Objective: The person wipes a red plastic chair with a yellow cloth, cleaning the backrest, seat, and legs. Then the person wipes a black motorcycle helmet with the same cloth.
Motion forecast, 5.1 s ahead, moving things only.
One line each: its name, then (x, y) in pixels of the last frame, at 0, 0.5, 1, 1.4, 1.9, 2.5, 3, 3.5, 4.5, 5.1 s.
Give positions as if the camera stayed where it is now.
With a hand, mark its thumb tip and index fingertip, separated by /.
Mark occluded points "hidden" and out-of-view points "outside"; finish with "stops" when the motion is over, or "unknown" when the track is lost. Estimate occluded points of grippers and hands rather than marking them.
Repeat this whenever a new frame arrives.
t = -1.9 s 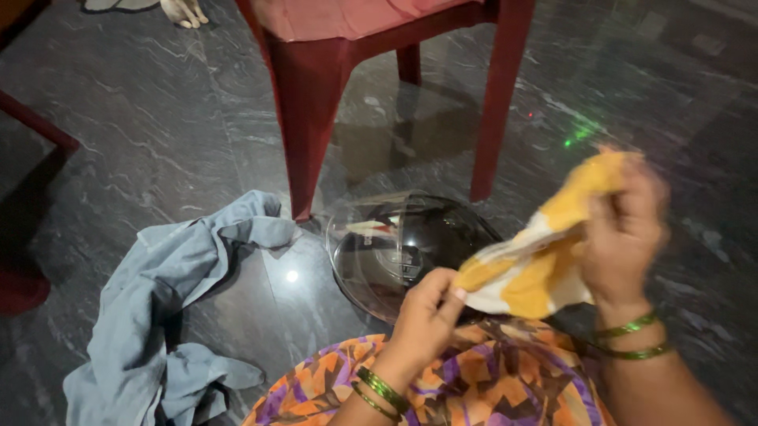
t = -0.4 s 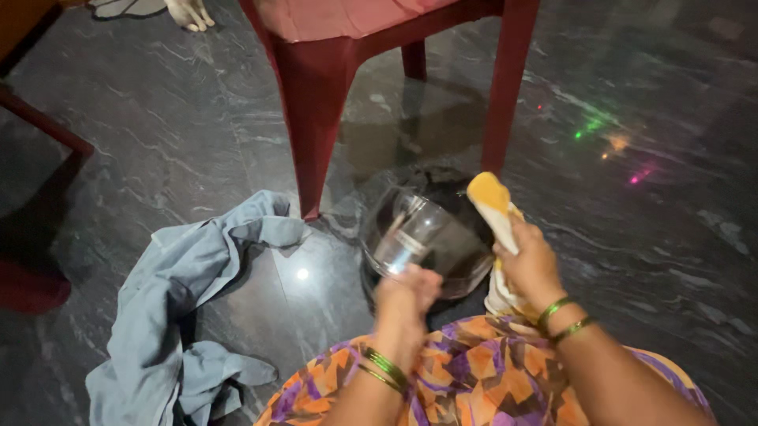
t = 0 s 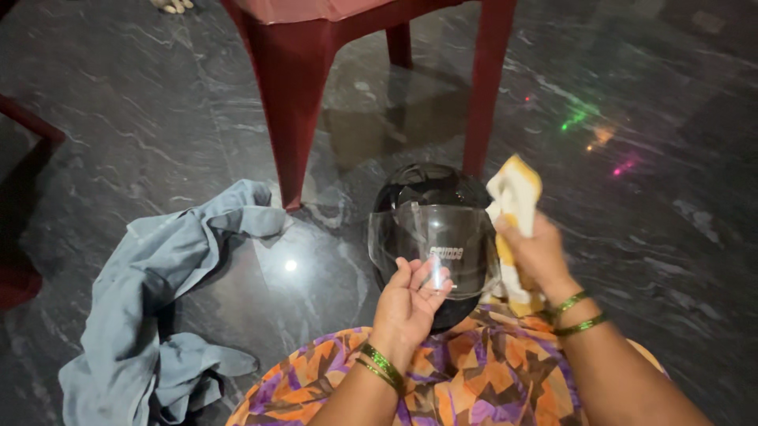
yellow and white striped cloth: (512, 231) (475, 205) (474, 218) (542, 310) (550, 299) (456, 253) (457, 241) (442, 248) (456, 264) (476, 274)
black motorcycle helmet with clear visor: (432, 243) (423, 233) (423, 248) (423, 248) (438, 289) (403, 239) (403, 239) (403, 239) (407, 230) (412, 227)
left hand: (399, 260)/(417, 264) (408, 243)/(416, 253) (414, 307)/(409, 310) (459, 412)/(436, 382) (479, 403)/(451, 393) (424, 210)/(434, 192) (396, 207)/(398, 210) (418, 212)/(422, 205) (425, 221)/(422, 196) (427, 229)/(424, 200)
right hand: (505, 221)/(512, 208) (472, 230)/(484, 206) (478, 243)/(478, 218) (540, 247)/(520, 219) (551, 251)/(564, 223) (460, 222)/(468, 192) (496, 203)/(497, 194) (457, 254)/(449, 232) (459, 217)/(469, 191) (486, 209)/(500, 186)

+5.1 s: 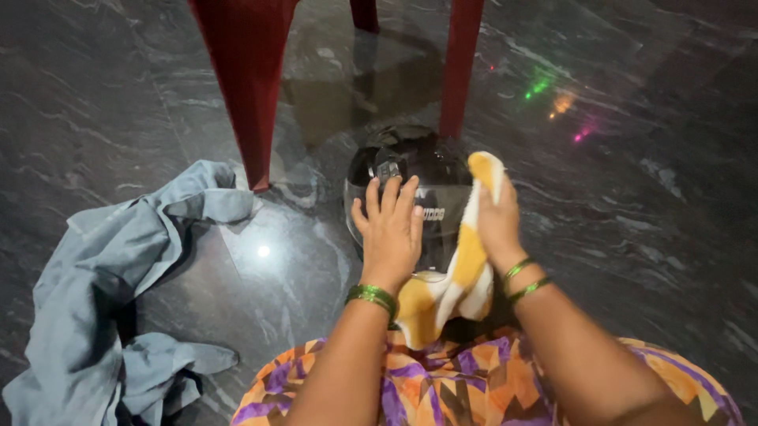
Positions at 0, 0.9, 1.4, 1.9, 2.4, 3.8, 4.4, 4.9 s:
yellow and white striped cloth: (469, 254) (442, 258) (455, 258) (471, 249) (457, 253) (501, 264) (512, 277) (502, 265)
black motorcycle helmet with clear visor: (411, 207) (426, 195) (408, 209) (424, 217) (422, 210) (454, 229) (475, 217) (469, 201)
left hand: (418, 210)/(414, 181) (404, 210)/(409, 178) (378, 219)/(351, 206) (425, 238)/(431, 236) (410, 245)/(416, 239) (473, 248)/(474, 225) (469, 238)/(471, 220) (417, 210)/(450, 212)
right hand: (477, 187)/(489, 162) (447, 239)/(447, 204) (435, 246)/(422, 210) (429, 239)/(419, 201) (430, 240)/(405, 209) (471, 225)/(451, 198) (483, 259)/(489, 230) (462, 242)/(452, 210)

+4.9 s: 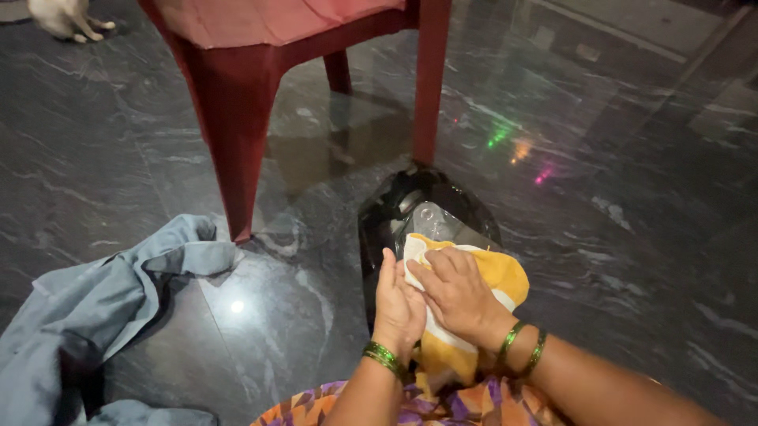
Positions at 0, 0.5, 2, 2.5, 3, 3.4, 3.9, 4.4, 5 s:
yellow and white striped cloth: (464, 298) (453, 301) (428, 293) (425, 291) (440, 294) (425, 270) (433, 279) (432, 287) (435, 288)
black motorcycle helmet with clear visor: (426, 243) (411, 247) (395, 241) (393, 239) (388, 240) (372, 247) stops
left hand: (385, 253)/(415, 252) (359, 257)/(404, 248) (341, 265)/(391, 245) (337, 264)/(387, 242) (350, 255)/(396, 240) (366, 257)/(378, 240) (375, 261)/(381, 247) (346, 265)/(380, 254) (323, 272)/(377, 253)
right hand: (427, 280)/(416, 251) (411, 279)/(396, 257) (381, 277)/(366, 254) (380, 272)/(361, 250) (449, 229)/(446, 211) (364, 255)/(346, 236) (406, 220)/(402, 199) (436, 204)/(441, 190) (423, 215)/(423, 195)

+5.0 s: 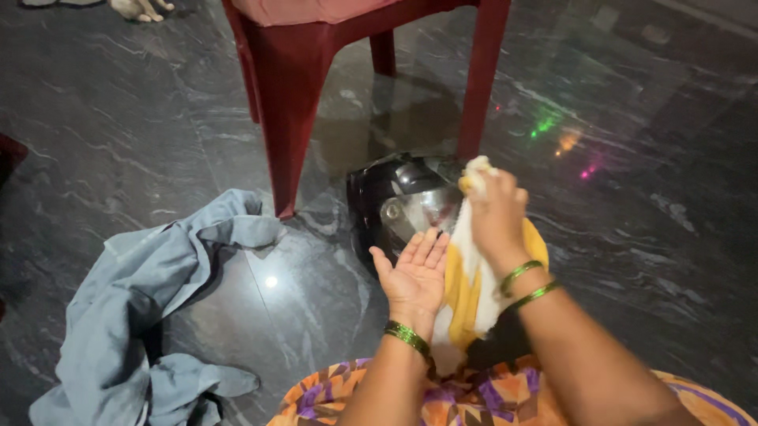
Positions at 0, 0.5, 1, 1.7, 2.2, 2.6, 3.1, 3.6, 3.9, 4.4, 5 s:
yellow and white striped cloth: (480, 270) (460, 255) (469, 266) (465, 259) (470, 257) (479, 290) (481, 291) (470, 272) (468, 278) (477, 295) (479, 294)
black motorcycle helmet with clear visor: (417, 219) (410, 219) (415, 220) (421, 228) (433, 225) (432, 225) (437, 221) (433, 220) (429, 220) (438, 223) (440, 219)
left hand: (368, 245)/(422, 231) (376, 245)/(412, 227) (390, 236)/(417, 233) (374, 241)/(430, 224) (380, 241)/(433, 227) (382, 239)/(442, 227) (382, 239)/(443, 225) (377, 239)/(437, 226) (380, 237)/(440, 224) (384, 238)/(446, 227) (386, 237)/(448, 227)
right hand: (474, 195)/(474, 175) (406, 232)/(392, 208) (454, 203)/(455, 183) (405, 215)/(392, 195) (401, 230)/(390, 208) (439, 264)/(428, 235) (442, 265)/(427, 236) (419, 258)/(407, 225) (434, 261)/(421, 232) (447, 274)/(432, 246) (453, 271)/(439, 243)

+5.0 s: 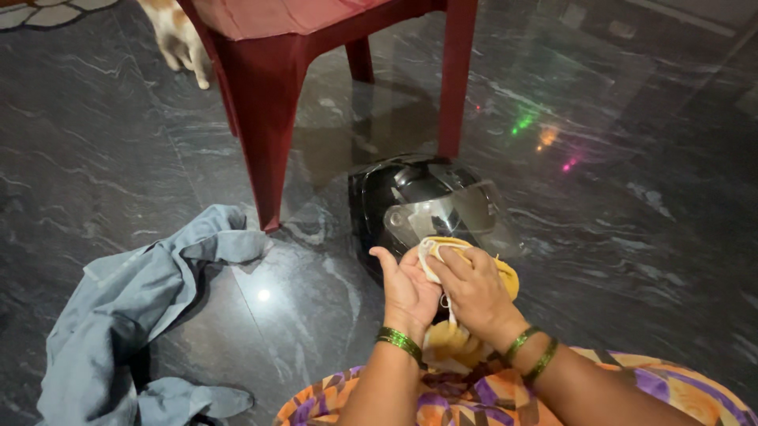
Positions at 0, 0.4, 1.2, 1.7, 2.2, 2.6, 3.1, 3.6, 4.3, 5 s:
yellow and white striped cloth: (464, 298) (450, 266) (470, 277) (459, 277) (468, 271) (459, 284) (452, 300) (439, 297) (440, 300) (457, 312)
black motorcycle helmet with clear visor: (423, 225) (422, 220) (416, 222) (410, 223) (405, 226) (403, 229) (390, 229) (395, 237) (398, 237) (412, 241)
left hand: (370, 246)/(432, 232) (365, 248)/(416, 230) (366, 254)/(422, 249) (395, 254)/(419, 245) (374, 258)/(397, 266) (364, 265)/(385, 274) (347, 280)/(377, 281) (340, 277)/(369, 292) (340, 266)/(367, 285) (367, 260)/(399, 274)
right hand: (438, 277)/(422, 249) (381, 247)/(374, 220) (462, 217)/(458, 193) (410, 256)/(402, 232) (477, 193)/(482, 179) (424, 256)/(414, 228) (460, 226)/(461, 213) (455, 219)/(458, 206) (468, 215)/(461, 216) (428, 291)/(427, 260)

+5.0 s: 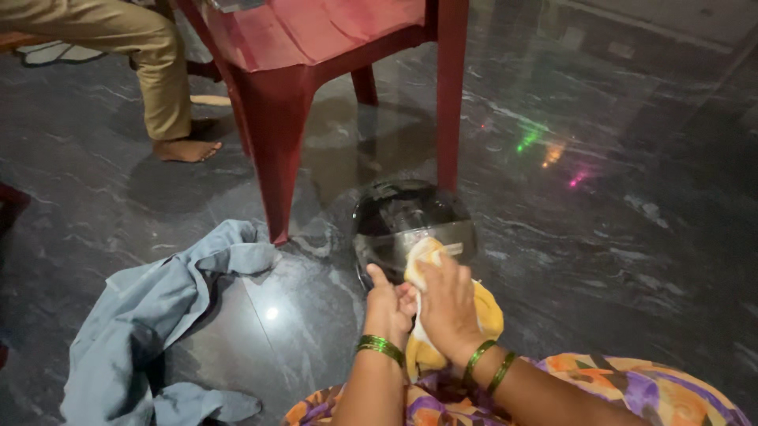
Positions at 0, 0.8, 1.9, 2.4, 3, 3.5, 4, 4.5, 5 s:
yellow and white striped cloth: (452, 308) (490, 282) (490, 294) (481, 294) (478, 294) (470, 294) (469, 300) (465, 306) (463, 299)
black motorcycle helmet with clear visor: (412, 246) (414, 248) (432, 261) (434, 258) (429, 257) (423, 257) stops
left hand: (370, 264)/(401, 277) (412, 247)/(421, 249) (459, 262)/(457, 253) (384, 258)/(439, 237) (376, 258)/(431, 244) (365, 260)/(416, 236) stops
right hand: (426, 290)/(424, 261) (507, 217)/(519, 196) (448, 226)/(434, 216) (438, 255)/(422, 243) (425, 235)/(417, 220) (411, 240)/(401, 230) (409, 259)/(397, 247) (414, 271)/(397, 258) (420, 276)/(402, 264)

